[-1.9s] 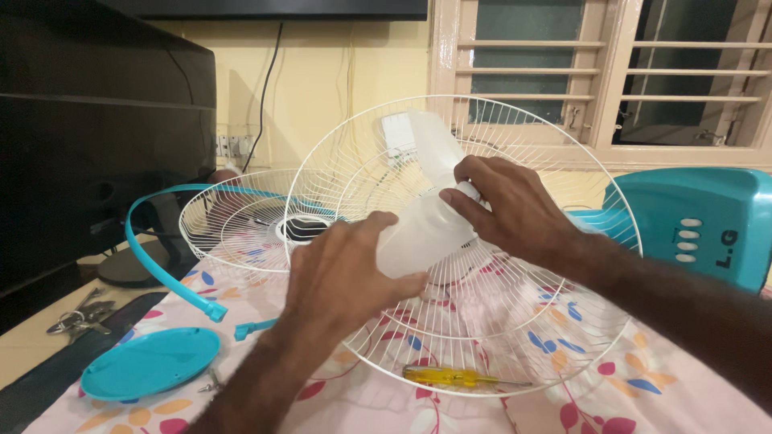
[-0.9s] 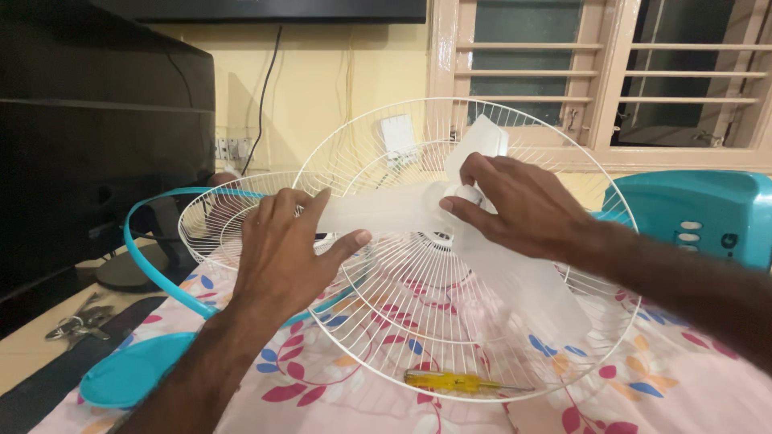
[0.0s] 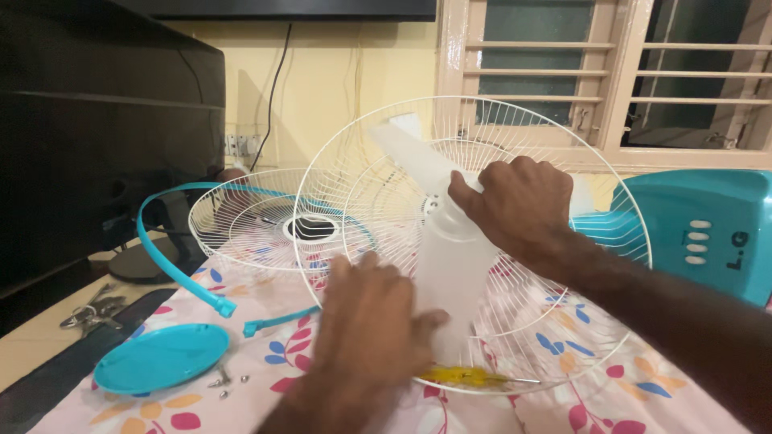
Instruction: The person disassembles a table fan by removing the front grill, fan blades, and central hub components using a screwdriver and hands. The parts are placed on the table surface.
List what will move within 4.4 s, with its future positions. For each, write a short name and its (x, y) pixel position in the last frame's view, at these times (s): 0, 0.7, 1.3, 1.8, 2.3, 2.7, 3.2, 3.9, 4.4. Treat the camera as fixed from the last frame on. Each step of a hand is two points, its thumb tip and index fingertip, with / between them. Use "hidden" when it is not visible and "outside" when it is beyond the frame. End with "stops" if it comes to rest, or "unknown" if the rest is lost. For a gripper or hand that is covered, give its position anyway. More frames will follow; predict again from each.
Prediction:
translucent three-blade fan rotor: (454, 215) (461, 206) (453, 212) (463, 210) (470, 204) stops
left hand: (438, 318)/(405, 314) (373, 226)/(354, 165) (403, 278)/(369, 281) (499, 363)/(482, 345) (455, 285)/(414, 207) (439, 286)/(411, 214) (475, 270)/(452, 210) (476, 270)/(449, 201) (480, 273)/(453, 200)
right hand: (452, 181)/(494, 204) (453, 199)/(497, 194) (453, 193)/(491, 206) (446, 190)/(500, 219) (464, 235)/(482, 185) (472, 240)/(494, 202) (479, 241)/(487, 193) (480, 241)/(489, 191) (479, 243)/(486, 183)

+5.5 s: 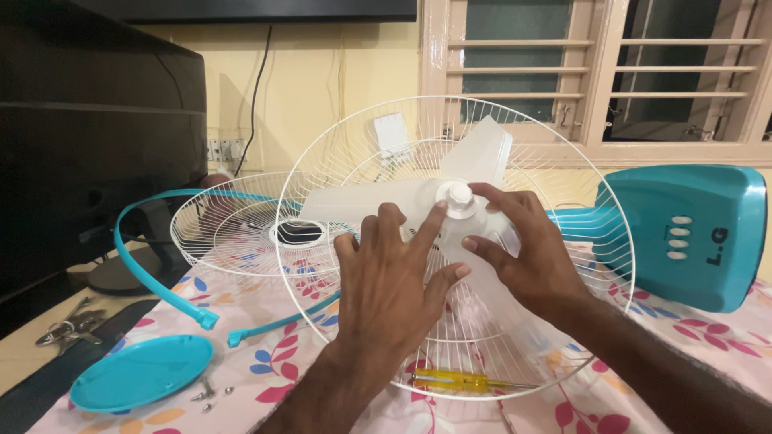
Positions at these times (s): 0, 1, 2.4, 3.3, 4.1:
white blade cap knob: (456, 199) (458, 197) (459, 196) (462, 213) (447, 234)
right hand: (468, 248)/(475, 192) (466, 244)/(485, 199) (467, 244)/(491, 192) (466, 244)/(486, 199) (459, 269)/(456, 211)

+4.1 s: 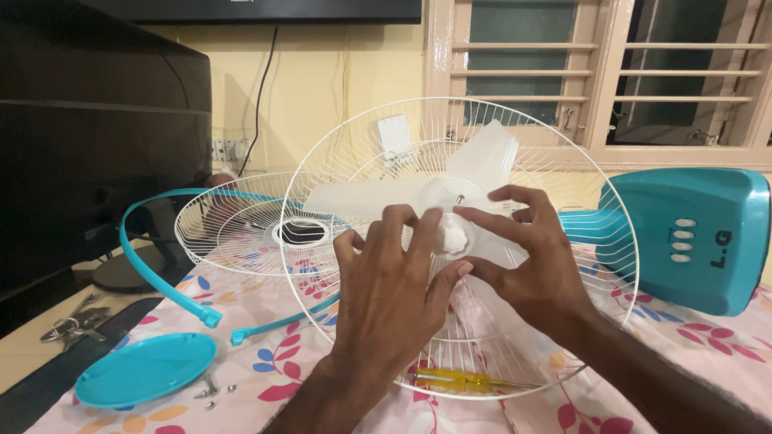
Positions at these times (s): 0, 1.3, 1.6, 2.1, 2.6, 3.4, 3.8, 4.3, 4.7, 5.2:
translucent three-blade fan rotor: (458, 203) (458, 203) (458, 203) (459, 204) (462, 204) (465, 202) (465, 199) (471, 188) (359, 118) (196, 83)
white blade cap knob: (451, 234) hidden hidden (179, 347) stops
left hand: (466, 267)/(437, 213) (225, 346)/(192, 342) (230, 326)/(205, 312) (359, 268)/(353, 266) (406, 214)/(422, 233) (410, 223)/(417, 231) (409, 223)/(417, 226) (381, 205)/(401, 212) (273, 165)/(291, 167) (134, 150)/(168, 140)
right hand: (462, 270)/(460, 212) (480, 256)/(470, 250) (496, 257)/(485, 244) (507, 255)/(523, 238) (512, 259)/(509, 262) (530, 245)/(522, 248) (534, 241)/(526, 248) (547, 233)/(537, 229) (558, 217)/(535, 229) (498, 277)/(501, 282)

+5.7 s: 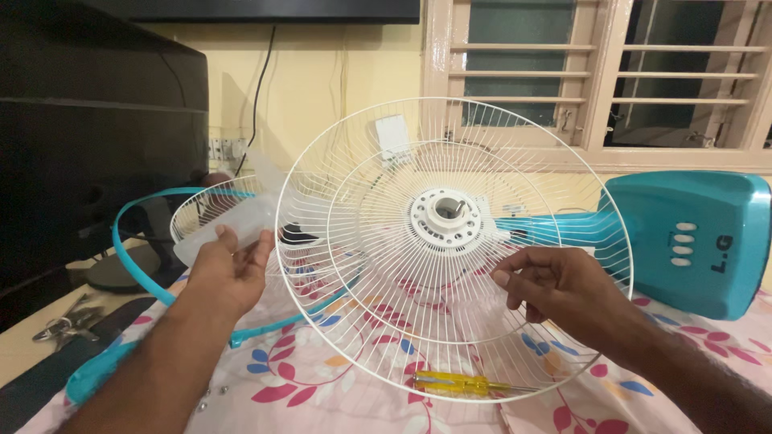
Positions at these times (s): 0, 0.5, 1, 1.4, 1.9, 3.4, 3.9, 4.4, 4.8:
translucent three-blade fan rotor: (268, 207) (264, 234) (261, 232) (254, 239) stops
left hand: (226, 226)/(247, 230) (229, 225)/(247, 239) (219, 239)/(246, 241) (413, 236)/(402, 208) (440, 243)/(431, 199) (455, 263)/(410, 209) (456, 259)/(406, 208) (454, 261)/(408, 213) (449, 260)/(410, 213)
right hand: (495, 278)/(497, 282) (496, 277)/(498, 282) (495, 278)/(497, 282) (476, 240)/(483, 218) (445, 241)/(456, 196) (441, 237)/(442, 197) (431, 228)/(448, 185) (442, 233)/(443, 161) (435, 229)/(436, 172)

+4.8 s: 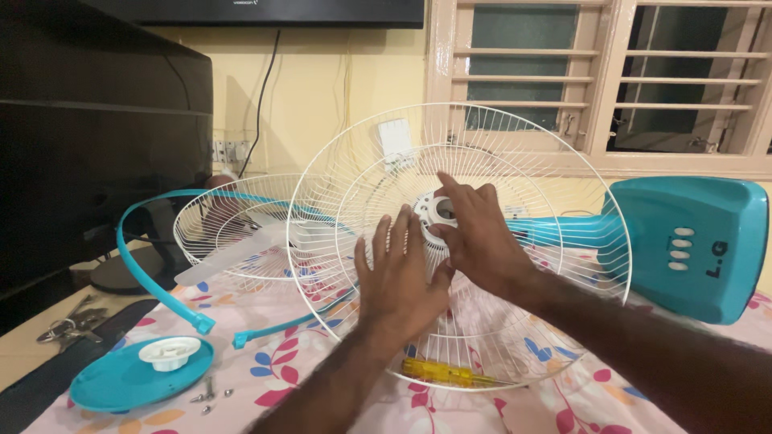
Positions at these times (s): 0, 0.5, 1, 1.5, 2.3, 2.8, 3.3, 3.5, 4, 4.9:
left hand: (450, 265)/(411, 218) (314, 254)/(313, 264) (318, 249)/(325, 256) (314, 256)/(325, 256) (315, 259)/(325, 264) (310, 260)/(318, 265) (312, 265)/(318, 264) (313, 266)/(317, 270) (416, 245)/(398, 198) (446, 242)/(424, 202)
right hand: (437, 233)/(438, 177) (432, 228)/(458, 200) (436, 221)/(463, 202) (430, 214)/(466, 207) (444, 234)/(428, 205) (428, 226)/(469, 200) (456, 237)/(430, 207) (462, 221)/(420, 203) (430, 238)/(466, 201) (453, 241)/(461, 197)

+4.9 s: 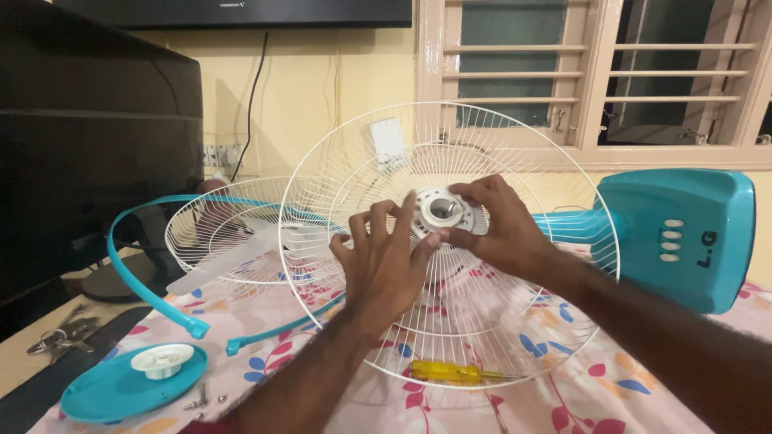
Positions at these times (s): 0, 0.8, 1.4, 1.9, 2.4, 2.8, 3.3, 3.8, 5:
left hand: (436, 240)/(413, 200) (435, 246)/(426, 223) (431, 246)/(420, 197) (426, 254)/(423, 219) (424, 258)/(414, 192) (422, 256)/(426, 204) (426, 256)/(429, 235) (425, 258)/(422, 208) (425, 259)/(424, 217)

